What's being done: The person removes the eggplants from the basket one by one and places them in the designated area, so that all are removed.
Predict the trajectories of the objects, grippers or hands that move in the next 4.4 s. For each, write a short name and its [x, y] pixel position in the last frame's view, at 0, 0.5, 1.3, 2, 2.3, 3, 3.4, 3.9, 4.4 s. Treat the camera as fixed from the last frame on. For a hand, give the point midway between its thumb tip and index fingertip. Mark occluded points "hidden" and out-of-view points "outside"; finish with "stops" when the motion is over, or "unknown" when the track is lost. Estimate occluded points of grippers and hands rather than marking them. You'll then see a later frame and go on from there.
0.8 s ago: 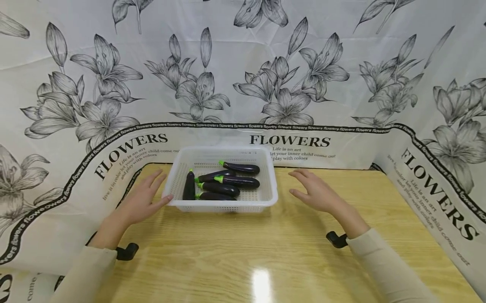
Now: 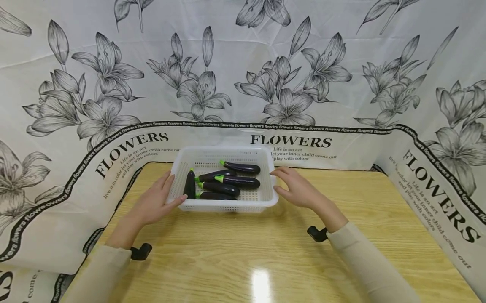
dark purple eggplant: [239, 181] [239, 181] [236, 179] [236, 180] [236, 182] [240, 177] [246, 174] [263, 167] [287, 171]
right hand: [279, 180] [264, 180] [250, 179] [251, 183] [252, 186] [255, 186] [258, 181] [273, 173] [294, 176]

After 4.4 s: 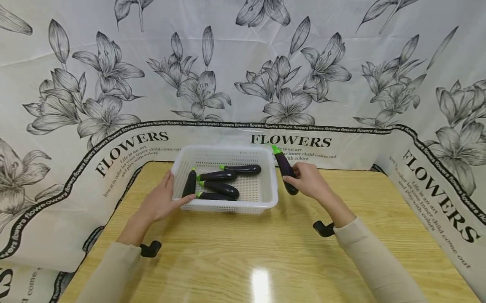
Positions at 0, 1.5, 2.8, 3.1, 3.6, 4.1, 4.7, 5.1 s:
dark purple eggplant: [286, 170] [289, 188] stops
right hand: [294, 175] [297, 190] [298, 189] [302, 186] [300, 181] [284, 176] [260, 179] [245, 185]

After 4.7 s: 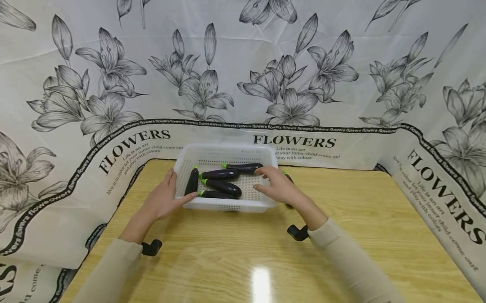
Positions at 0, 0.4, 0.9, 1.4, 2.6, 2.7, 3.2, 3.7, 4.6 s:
dark purple eggplant: [222, 186] [222, 186] [222, 186] [220, 186] [226, 181] [227, 180] [238, 174] [256, 169] [291, 170]
right hand: [262, 179] [247, 185] [236, 183] [231, 186] [238, 183] [240, 182] [251, 177] [267, 175] [302, 175]

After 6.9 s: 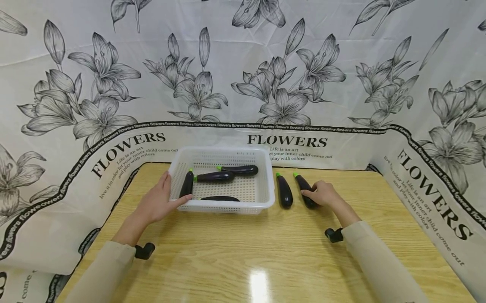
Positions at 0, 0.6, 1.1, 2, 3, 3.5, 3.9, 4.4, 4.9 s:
right hand: [314, 191] [318, 189] [316, 184] [287, 186] [259, 190] [248, 191] [242, 191] [231, 192] [231, 196]

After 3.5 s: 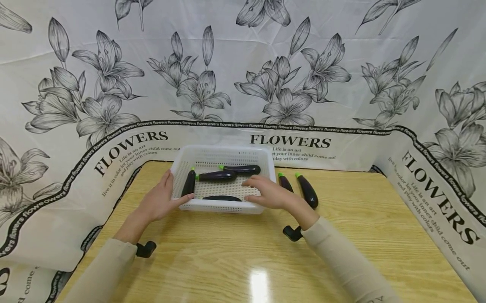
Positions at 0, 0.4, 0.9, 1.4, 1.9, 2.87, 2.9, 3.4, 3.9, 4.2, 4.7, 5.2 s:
dark purple eggplant: [222, 199] [222, 199] [222, 199] [222, 199] [221, 197] [232, 181] [233, 181] [246, 174] [264, 173] [278, 175] [302, 175] [320, 181]
right hand: [251, 191] [244, 191] [233, 191] [233, 196] [234, 199] [244, 180] [245, 179] [258, 175] [275, 174] [290, 176] [314, 177] [331, 181]

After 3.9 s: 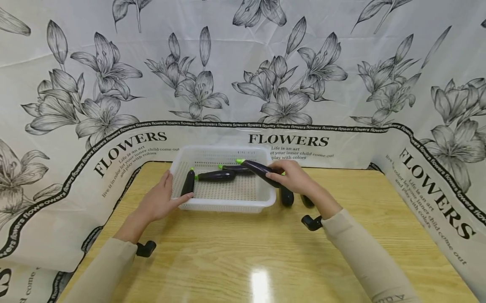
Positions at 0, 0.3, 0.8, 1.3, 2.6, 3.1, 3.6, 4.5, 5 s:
dark purple eggplant: [262, 172] [276, 173] [299, 173] [318, 179] [321, 187] stops
right hand: [273, 173] [288, 175] [312, 176] [329, 179] [333, 186] [335, 183] [316, 177] [269, 177] [255, 173]

